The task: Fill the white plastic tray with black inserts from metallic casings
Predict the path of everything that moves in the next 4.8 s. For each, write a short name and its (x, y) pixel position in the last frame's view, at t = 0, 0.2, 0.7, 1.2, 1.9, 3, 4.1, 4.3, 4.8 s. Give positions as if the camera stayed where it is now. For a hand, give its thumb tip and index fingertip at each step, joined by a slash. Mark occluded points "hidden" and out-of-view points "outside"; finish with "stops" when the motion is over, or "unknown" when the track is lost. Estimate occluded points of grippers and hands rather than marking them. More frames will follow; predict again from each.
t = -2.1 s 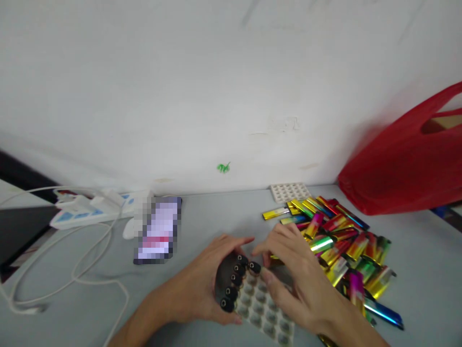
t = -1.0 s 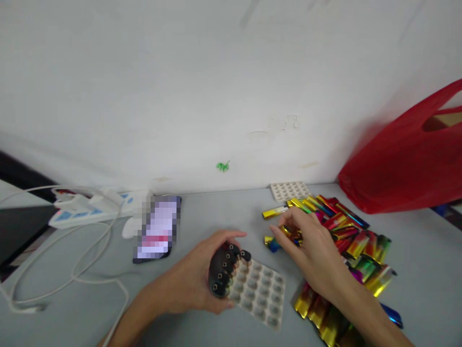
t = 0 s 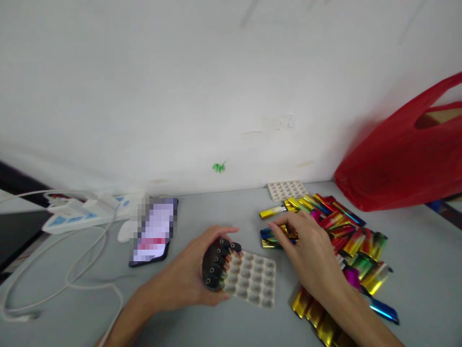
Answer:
blue and gold metallic lighter: (271, 233) (270, 233) (272, 216) (276, 233) (286, 238) (285, 231) (247, 258) (245, 253) (243, 255)
left hand: (227, 300)/(238, 233) (232, 300)/(240, 234) (238, 301)/(241, 233) (240, 300)/(241, 232) stops
right hand: (273, 225)/(273, 232) (271, 224)/(274, 233) (278, 220)/(268, 217) (271, 243)/(262, 236) (280, 224)/(292, 256) (282, 218)/(288, 250) (245, 270)/(240, 256) (250, 259)/(248, 250) (274, 242)/(265, 238)

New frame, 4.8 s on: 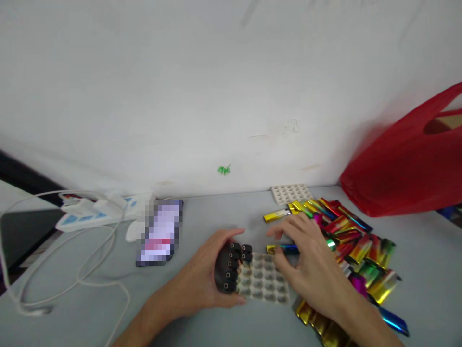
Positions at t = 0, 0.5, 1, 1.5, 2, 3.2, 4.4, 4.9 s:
blue and gold metallic lighter: (282, 249) (279, 243) (280, 234) (274, 217) (292, 239) (291, 241) (287, 237) (260, 254)
right hand: (278, 245)/(269, 241) (275, 242)/(276, 243) (272, 236)/(279, 235) (281, 222)/(271, 214) (285, 219)/(270, 227) (282, 228)/(297, 259) (283, 219)/(286, 255) (259, 254)/(260, 262)

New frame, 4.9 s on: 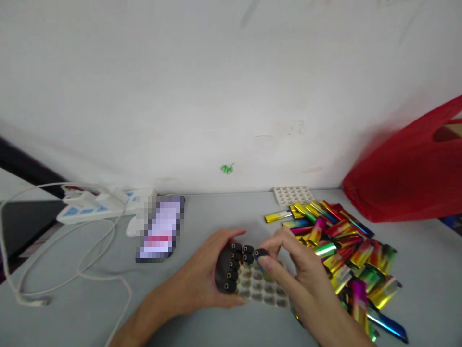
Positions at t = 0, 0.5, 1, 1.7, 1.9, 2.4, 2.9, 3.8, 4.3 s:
blue and gold metallic lighter: (261, 255) (255, 273) (251, 274) (247, 269) stops
gold and silver metallic lighter: (279, 217) (279, 217) (279, 217) (273, 220) (267, 227) (267, 240) (267, 242) (278, 247) (292, 248)
right hand: (260, 255)/(261, 263) (258, 278)/(253, 276) (252, 280)/(249, 277) (279, 244)/(261, 220) (279, 251)/(252, 239) (271, 246)/(260, 238) (270, 240)/(264, 244) (266, 237)/(268, 258) (285, 227)/(297, 272)

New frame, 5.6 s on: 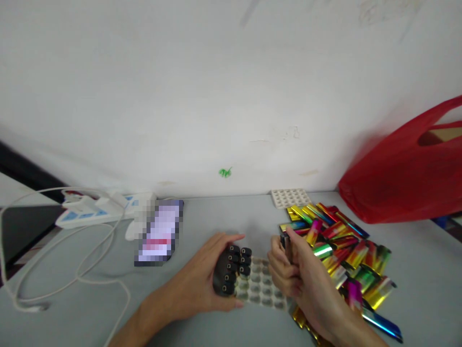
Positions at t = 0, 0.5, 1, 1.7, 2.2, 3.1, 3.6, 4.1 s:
white plastic tray: (258, 283) (257, 289) (265, 290) (259, 282) stops
gold and silver metallic lighter: (287, 247) (259, 264) (247, 295) (243, 281) stops
pink and gold metallic lighter: hidden (297, 234) (297, 234) (286, 233) (299, 231) (278, 249) (280, 248) (279, 252)
right hand: (281, 229)/(285, 265) (251, 271)/(249, 271) (252, 302)/(241, 301) (285, 238)/(276, 229) (296, 238)/(287, 235) (271, 230)/(269, 250) (278, 234)/(284, 266) (276, 241)/(282, 273)

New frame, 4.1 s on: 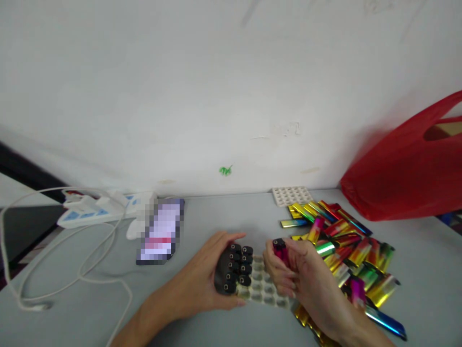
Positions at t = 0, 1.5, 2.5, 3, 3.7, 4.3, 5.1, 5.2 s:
pink and gold metallic lighter: (281, 251) (285, 256) (287, 252) (281, 249) (253, 306) (250, 301) (244, 291) (244, 291)
right hand: (278, 239)/(284, 271) (278, 236)/(286, 276) (282, 237)/(290, 273) (276, 230)/(274, 261) (239, 324)/(222, 313) (242, 319)/(251, 309) (252, 278)/(247, 277) (257, 264)/(251, 269)

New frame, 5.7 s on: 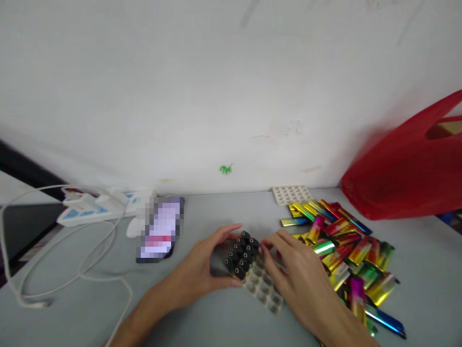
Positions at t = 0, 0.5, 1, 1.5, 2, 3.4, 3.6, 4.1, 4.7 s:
white plastic tray: (259, 280) (256, 277) (255, 279) (256, 280) (255, 279) (261, 293) (261, 291) (260, 268) (260, 268)
black-topped metallic lighter: (254, 244) (263, 244) (263, 246) (264, 245) (263, 245) (255, 255) (254, 253) (244, 242) (244, 242)
blue and gold metallic lighter: (250, 251) (256, 247) (257, 248) (257, 247) (256, 247) (251, 262) (250, 260) (244, 250) (244, 250)
blue and gold metallic lighter: (247, 257) (250, 249) (250, 250) (249, 249) (250, 250) (246, 270) (246, 269) (244, 259) (244, 259)
gold and silver metallic lighter: (243, 265) (243, 251) (243, 252) (242, 251) (243, 252) (241, 278) (241, 278) (243, 269) (244, 268)
pink and gold metallic lighter: (239, 273) (236, 254) (236, 254) (236, 254) (236, 255) (236, 286) (236, 287) (243, 279) (243, 279)
blue and gold metallic lighter: (295, 222) (295, 222) (289, 221) (274, 232) (273, 240) (271, 248) (271, 244) (297, 228) (290, 242)
left hand: (242, 286)/(240, 227) (230, 259)/(237, 220) (231, 261)/(238, 221) (231, 264)/(238, 224) (232, 285)/(239, 225) (241, 308)/(244, 232) (237, 303)/(243, 231) (241, 293)/(238, 224) (240, 289)/(241, 225)
right hand: (266, 248)/(261, 256) (271, 250)/(261, 236) (283, 237)/(278, 228) (276, 242)/(257, 233) (274, 245)/(266, 239) (264, 246)/(261, 245) (260, 243)/(258, 242) (286, 223)/(283, 238) (286, 224)/(289, 258)

